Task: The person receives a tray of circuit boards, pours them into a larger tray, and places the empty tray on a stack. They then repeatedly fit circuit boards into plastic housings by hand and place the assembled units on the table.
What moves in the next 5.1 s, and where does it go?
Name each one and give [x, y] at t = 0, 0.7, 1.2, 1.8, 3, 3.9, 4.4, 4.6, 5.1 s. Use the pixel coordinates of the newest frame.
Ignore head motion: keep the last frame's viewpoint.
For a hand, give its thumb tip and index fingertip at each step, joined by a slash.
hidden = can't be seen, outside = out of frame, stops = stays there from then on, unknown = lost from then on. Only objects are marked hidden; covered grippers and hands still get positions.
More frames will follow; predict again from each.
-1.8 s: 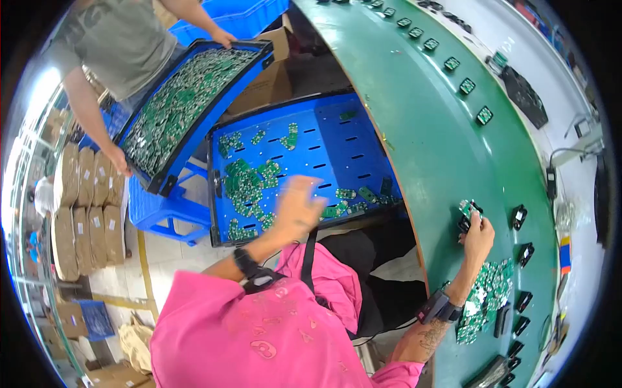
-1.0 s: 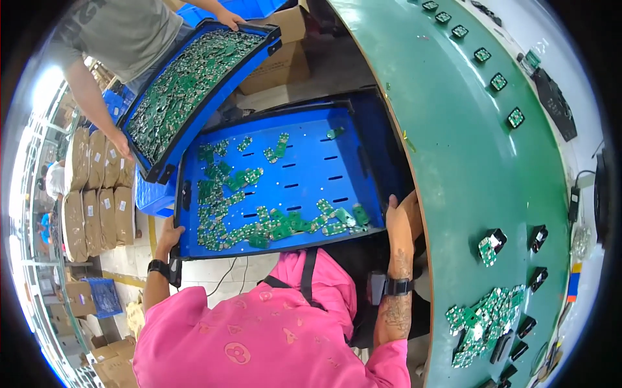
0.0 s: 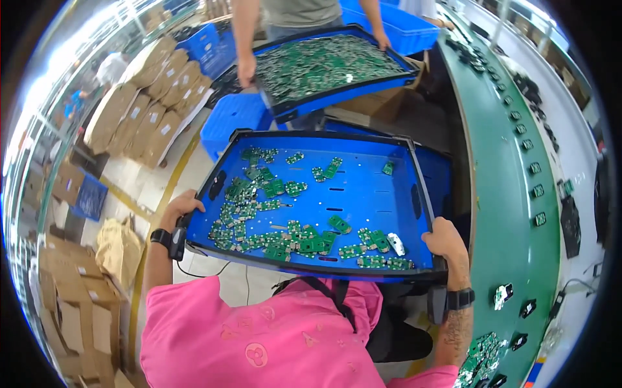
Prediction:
blue slotted tray with black rim: [313, 204] [244, 224] [273, 196] [229, 186] [203, 61] [190, 48] [215, 39] [222, 46] [193, 61]
batch of loose green circuit boards: [277, 215] [204, 232] [245, 199] [211, 193] [194, 108] [201, 112] [227, 114] [228, 121] hidden
left hand: [201, 211]/[198, 202] [138, 215]/[142, 202] [206, 190]/[211, 185] [201, 192]/[205, 193] [203, 152]/[207, 157] [204, 127]/[224, 134] [245, 153]/[270, 161] [248, 135]/[267, 130] [220, 134]/[233, 132]
right hand: [428, 235]/[432, 234] [389, 291]/[395, 279] [295, 373]/[315, 341] [186, 276]/[223, 274] [113, 27]/outside [107, 33]/[120, 10] [104, 21]/[119, 4] [119, 20]/[134, 3] [106, 37]/[113, 20]

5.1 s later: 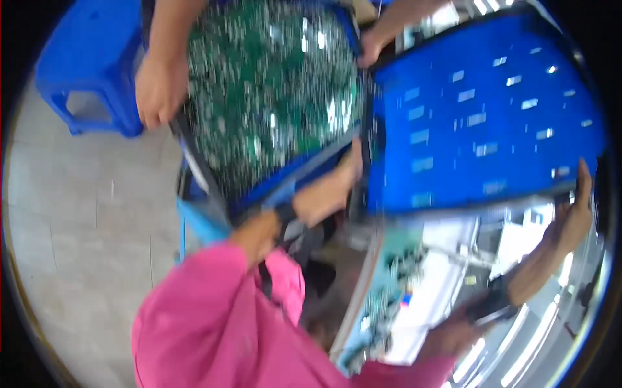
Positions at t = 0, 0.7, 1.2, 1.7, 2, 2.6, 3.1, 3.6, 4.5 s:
blue slotted tray with black rim: [476, 116] [457, 128] [411, 168] [346, 168] [321, 154] [321, 131] [322, 133] [327, 131] [291, 155]
blue tray full of circuit boards: [270, 92] [270, 92] [270, 92] [270, 92] [270, 92] [270, 92] [270, 92] [270, 92] [349, 112]
left hand: [349, 130]/[379, 141] [360, 147]/[380, 165] [304, 187]/[302, 190] [226, 181]/[217, 175] [216, 159]/[204, 150] [222, 123]/[217, 122] [230, 127]/[223, 121] [242, 130]/[234, 127] [163, 159]/[164, 153]
right hand: [577, 169]/[582, 148] [556, 186]/[551, 180] [466, 237]/[462, 233] [361, 223]/[370, 216] [336, 205]/[332, 201] [336, 183]/[330, 189] [341, 178]/[332, 185] [343, 179]/[335, 184] [384, 184]/[373, 173]

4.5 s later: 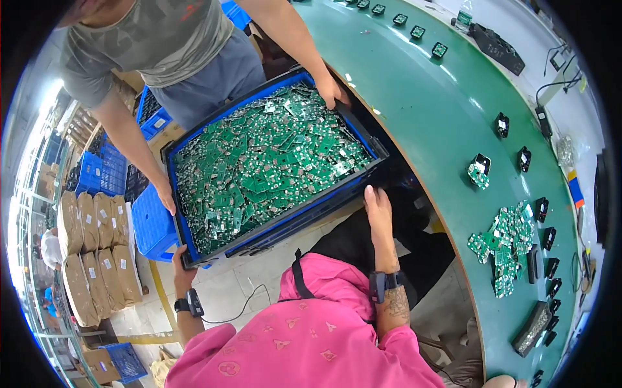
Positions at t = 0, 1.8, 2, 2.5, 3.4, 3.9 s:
blue tray full of circuit boards: [267, 165] [260, 139] [258, 138] [272, 160] [274, 142] [268, 149]
left hand: [180, 247]/[183, 245] [182, 199]/[188, 204] [183, 201]/[187, 203] [190, 198]/[193, 204] [182, 196]/[180, 201] [179, 198]/[178, 201]
right hand: [368, 186]/[371, 185] [347, 160]/[365, 172] [344, 159]/[362, 169] [405, 194]/[415, 194] [371, 150]/[377, 153] [349, 146]/[356, 147]

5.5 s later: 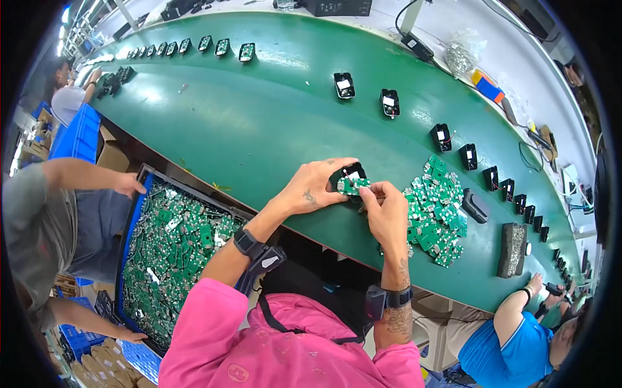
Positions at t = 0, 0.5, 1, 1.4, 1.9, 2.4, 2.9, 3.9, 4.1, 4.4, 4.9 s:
black plastic housing: [350, 178] [349, 205] [347, 215] [354, 232] [355, 241] [360, 249] [363, 250] [361, 255] [357, 252] [359, 254] [360, 263]
green circuit board: [353, 185] [359, 209] [344, 222] [349, 238] [362, 249] [365, 260] [367, 262] [361, 266] [361, 264] [361, 260] [363, 270]
left hand: [341, 201]/[354, 164] [345, 215]/[350, 182] [349, 237]/[352, 202] [344, 260]/[357, 226] [341, 268]/[344, 227] [339, 278]/[350, 235] [337, 279]/[353, 237] [347, 282]/[358, 238] [346, 284]/[352, 233] [344, 277]/[353, 233] [341, 285]/[359, 241]
right hand: [363, 190]/[369, 191] [352, 211]/[360, 204] [343, 237]/[347, 231] [346, 251]/[350, 245] [360, 270]/[363, 272] [355, 280]/[358, 277] [359, 281]/[357, 278] [367, 278]/[371, 272] [368, 276]/[362, 280] [366, 271]/[360, 275] [365, 280]/[361, 288]

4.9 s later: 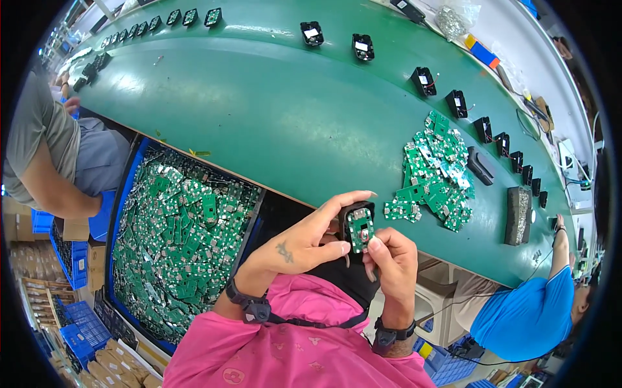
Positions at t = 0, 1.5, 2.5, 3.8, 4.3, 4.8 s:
black plastic housing: [357, 223] [377, 224] [371, 229] [373, 231] [372, 226] [370, 222]
green circuit board: [360, 230] [380, 248] [385, 230] [372, 236] [371, 229] [370, 222]
left hand: [346, 247]/[362, 197] [374, 241]/[390, 202] [370, 231]/[380, 207] [361, 238]/[371, 203] [362, 228]/[367, 201] [362, 221]/[367, 196]
right hand: [371, 240]/[367, 250] [388, 255]/[383, 253] [400, 232]/[390, 233] [378, 235]/[378, 239] [377, 228]/[381, 225] [377, 223]/[378, 211]

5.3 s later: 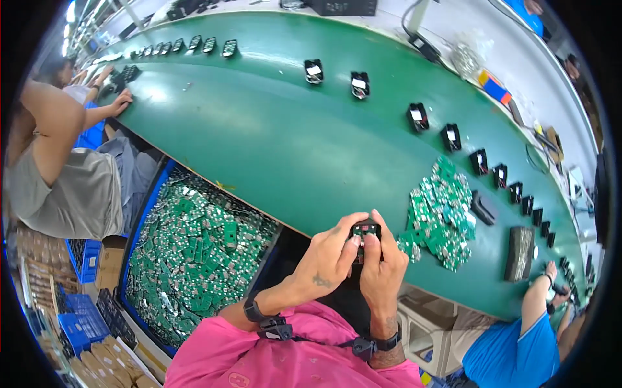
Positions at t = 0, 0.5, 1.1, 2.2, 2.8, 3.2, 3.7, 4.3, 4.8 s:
black plastic housing: [364, 238] [266, 71] [278, 64] stops
green circuit board: [364, 238] [265, 71] [278, 63] stops
black plastic housing: [313, 71] [313, 71] [321, 76] [368, 204] [368, 204] [368, 204] [368, 204] [372, 215] [367, 225]
green circuit board: hidden hidden [399, 258] [350, 247] [351, 232] [359, 227] [367, 214] [360, 218] [355, 227]
left hand: [353, 236]/[361, 216] [260, 64]/[260, 58] [314, 89]/[310, 63] [323, 234]/[325, 223] [326, 213]/[329, 207] [329, 206]/[333, 190] [350, 215]/[362, 185] [366, 223]/[374, 198] [365, 234]/[369, 205]
right hand: [367, 235]/[376, 209] [304, 225]/[313, 214] [403, 263]/[416, 261] [363, 256]/[366, 250] [364, 239]/[366, 231] [372, 234]/[374, 225] [378, 215]/[386, 207] [367, 224]/[368, 214] [365, 231]/[362, 223]

